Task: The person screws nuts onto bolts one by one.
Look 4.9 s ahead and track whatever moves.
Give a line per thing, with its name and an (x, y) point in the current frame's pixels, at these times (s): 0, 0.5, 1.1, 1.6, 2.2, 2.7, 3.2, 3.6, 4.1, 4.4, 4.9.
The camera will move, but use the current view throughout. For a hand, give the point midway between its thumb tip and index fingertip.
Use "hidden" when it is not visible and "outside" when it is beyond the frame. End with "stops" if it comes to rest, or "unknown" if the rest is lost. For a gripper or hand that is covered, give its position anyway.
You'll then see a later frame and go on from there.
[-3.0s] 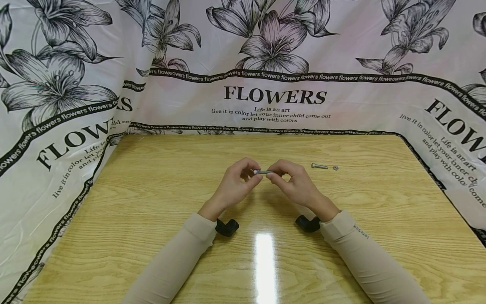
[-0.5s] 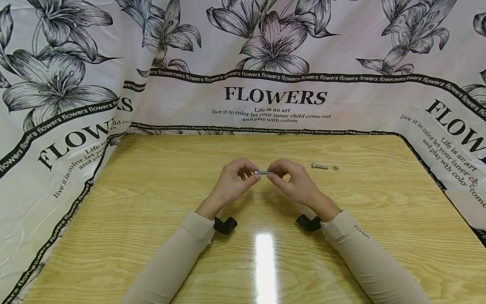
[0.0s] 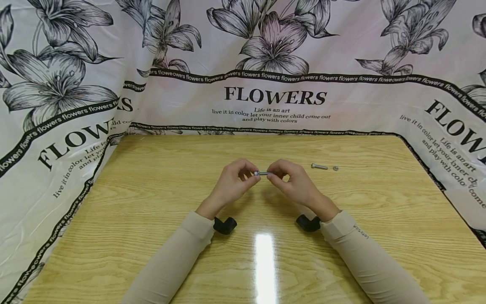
silver bolt with nut threaded on: (262, 174) (262, 174) (261, 170) (258, 162) (253, 155) (251, 154) (250, 156) (248, 156) (246, 159) stops
left hand: (263, 175) (263, 175) (262, 171) (258, 165) (253, 157) (251, 156) (250, 158) (248, 160) stops
right hand: (272, 175) (271, 175) (270, 170) (266, 163) (262, 156) (259, 156) (259, 157) (258, 158) (255, 160) stops

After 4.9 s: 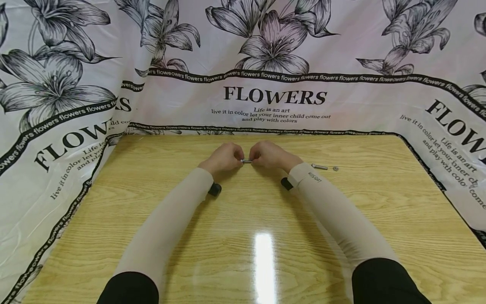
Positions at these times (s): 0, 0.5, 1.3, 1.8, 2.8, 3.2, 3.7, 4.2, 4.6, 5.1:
left hand: (246, 162) (247, 162) (250, 165) (257, 167) (272, 171) (279, 174) (288, 176) (297, 178) (301, 177) (305, 175)
right hand: (255, 163) (255, 162) (265, 161) (270, 165) (283, 170) (290, 173) (301, 175) (311, 178) (320, 177) (328, 175)

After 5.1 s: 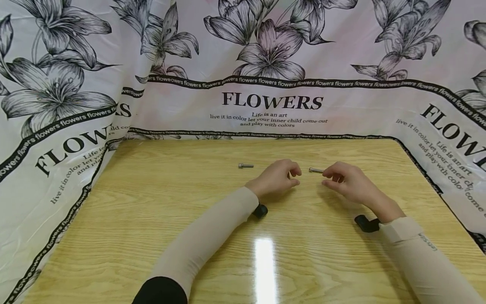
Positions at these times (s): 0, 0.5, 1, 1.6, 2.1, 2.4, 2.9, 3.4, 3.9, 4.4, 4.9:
left hand: (303, 179) (306, 176) (311, 174) (315, 170) (315, 170) (315, 172) (314, 175) (316, 176) (314, 175) stops
right hand: (326, 179) (334, 174) (336, 172) (335, 171) (334, 172) (334, 173) (334, 175) (335, 174) (337, 175) (337, 173) (335, 170)

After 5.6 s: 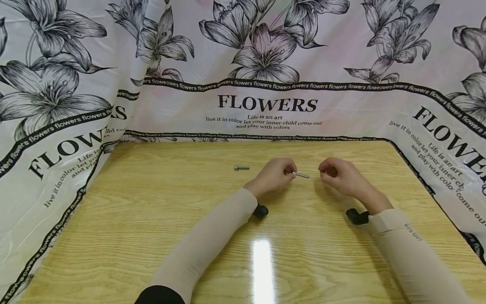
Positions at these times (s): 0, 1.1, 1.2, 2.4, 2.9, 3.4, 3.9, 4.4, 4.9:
silver hex bolt: (301, 176) (280, 174) (277, 175) (259, 174) (254, 173) (251, 174) stops
small silver hex nut: (320, 171) (300, 172) (298, 172) (277, 174) (270, 174) (265, 176) (260, 175) stops
left hand: (299, 174) (278, 174) (276, 175) (257, 174) (253, 174) (249, 174) stops
right hand: (322, 172) (303, 173) (300, 173) (279, 175) (273, 175) (267, 175) (262, 175) stops

